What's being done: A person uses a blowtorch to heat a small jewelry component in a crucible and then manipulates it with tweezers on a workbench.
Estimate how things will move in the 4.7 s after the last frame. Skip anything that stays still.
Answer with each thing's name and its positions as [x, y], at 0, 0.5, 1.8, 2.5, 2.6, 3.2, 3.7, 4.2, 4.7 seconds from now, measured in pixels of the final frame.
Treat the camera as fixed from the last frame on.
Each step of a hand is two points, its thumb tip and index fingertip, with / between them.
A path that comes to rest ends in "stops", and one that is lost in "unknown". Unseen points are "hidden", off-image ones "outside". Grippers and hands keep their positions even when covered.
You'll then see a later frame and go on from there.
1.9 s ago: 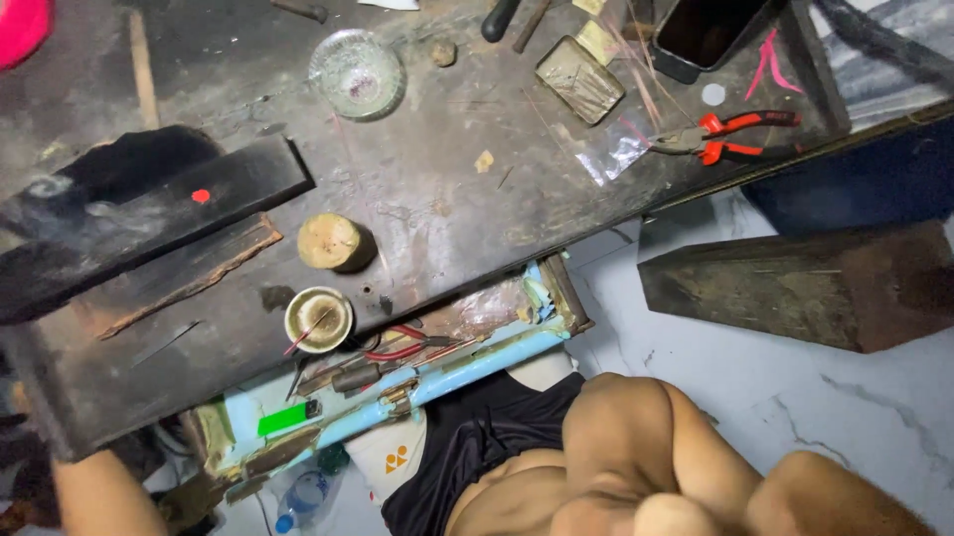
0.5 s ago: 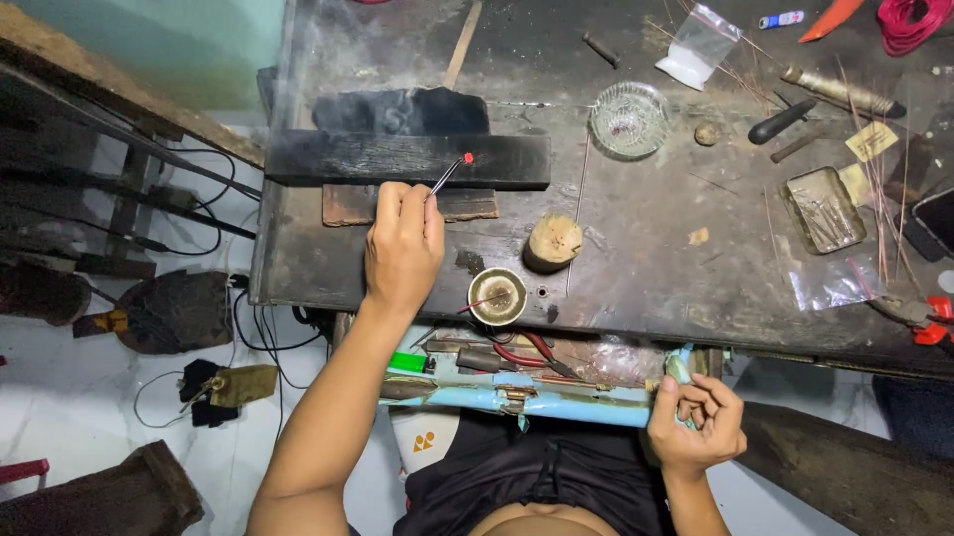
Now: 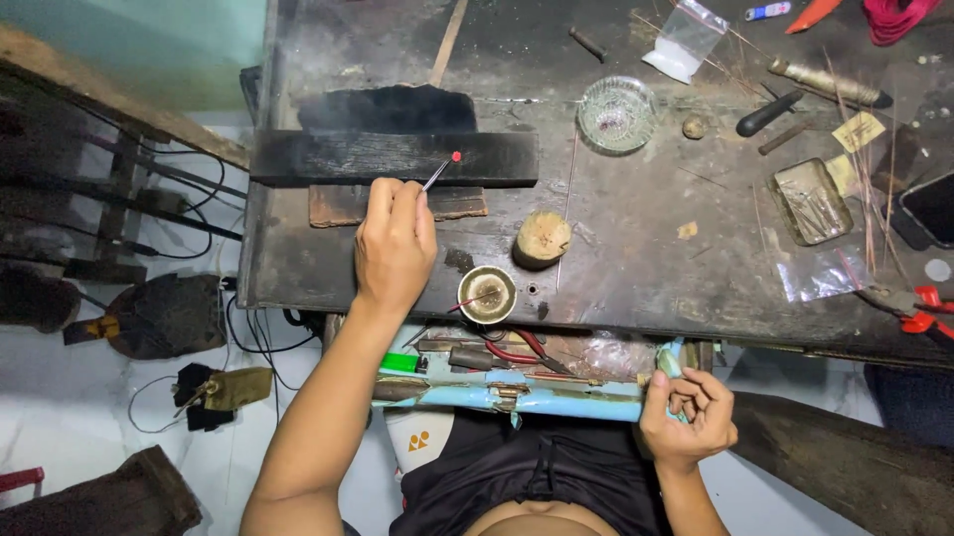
metal tweezers: [435, 176] [594, 121] [604, 126] [606, 125] [587, 129] [357, 288] stops
small reddish jewelry piece: [456, 156] [612, 127] stops
long black charred block: [395, 158] [395, 158] [395, 158] [395, 158] [395, 158] [395, 158] [390, 163] [397, 110] [401, 111]
brown clay tile: [402, 204] [402, 204] [402, 204] [402, 204] [402, 204] [402, 204] [398, 212] [407, 155] [403, 155]
rough black slab: [388, 109] [388, 109] [388, 109] [388, 109] [388, 109] [388, 109] [388, 109] [378, 63] [384, 64]
left hand: [420, 198]/[421, 190] [577, 121]/[563, 134] [585, 120]/[571, 131] [579, 124]/[571, 133] [558, 133]/[555, 135] [358, 276]/[329, 246] [430, 217]/[304, 176] [434, 160]/[335, 131] [366, 379]/[339, 375]
right hand: [665, 371]/[688, 374] [666, 376]/[690, 377] [664, 371]/[680, 377] [663, 372]/[679, 377] [663, 372]/[678, 377] [654, 370]/[672, 371] [656, 371]/[672, 372] [658, 369]/[673, 372] [716, 396]/[732, 388]

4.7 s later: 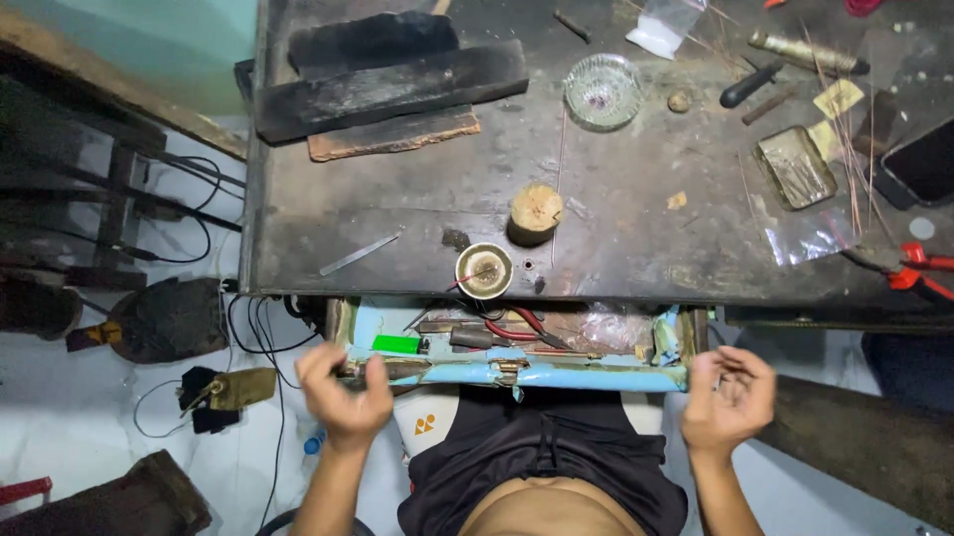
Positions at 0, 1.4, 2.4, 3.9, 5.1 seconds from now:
small cup with red brush: [483, 271] [425, 209] [389, 189] stops
light blue wooden drawer: [514, 350] [514, 350] [515, 348] [519, 405] [519, 405]
dark steel pliers: hidden hidden hidden [510, 353] [557, 360]
left hand: [368, 354]/[342, 351] [443, 239]/[414, 197] [485, 383]/[481, 364] [543, 407]/[563, 386] [577, 394]/[556, 387]
right hand: [711, 359]/[726, 351] [714, 359]/[718, 348] [692, 347]/[726, 339] [562, 392]/[556, 346] [647, 360]/[653, 344]

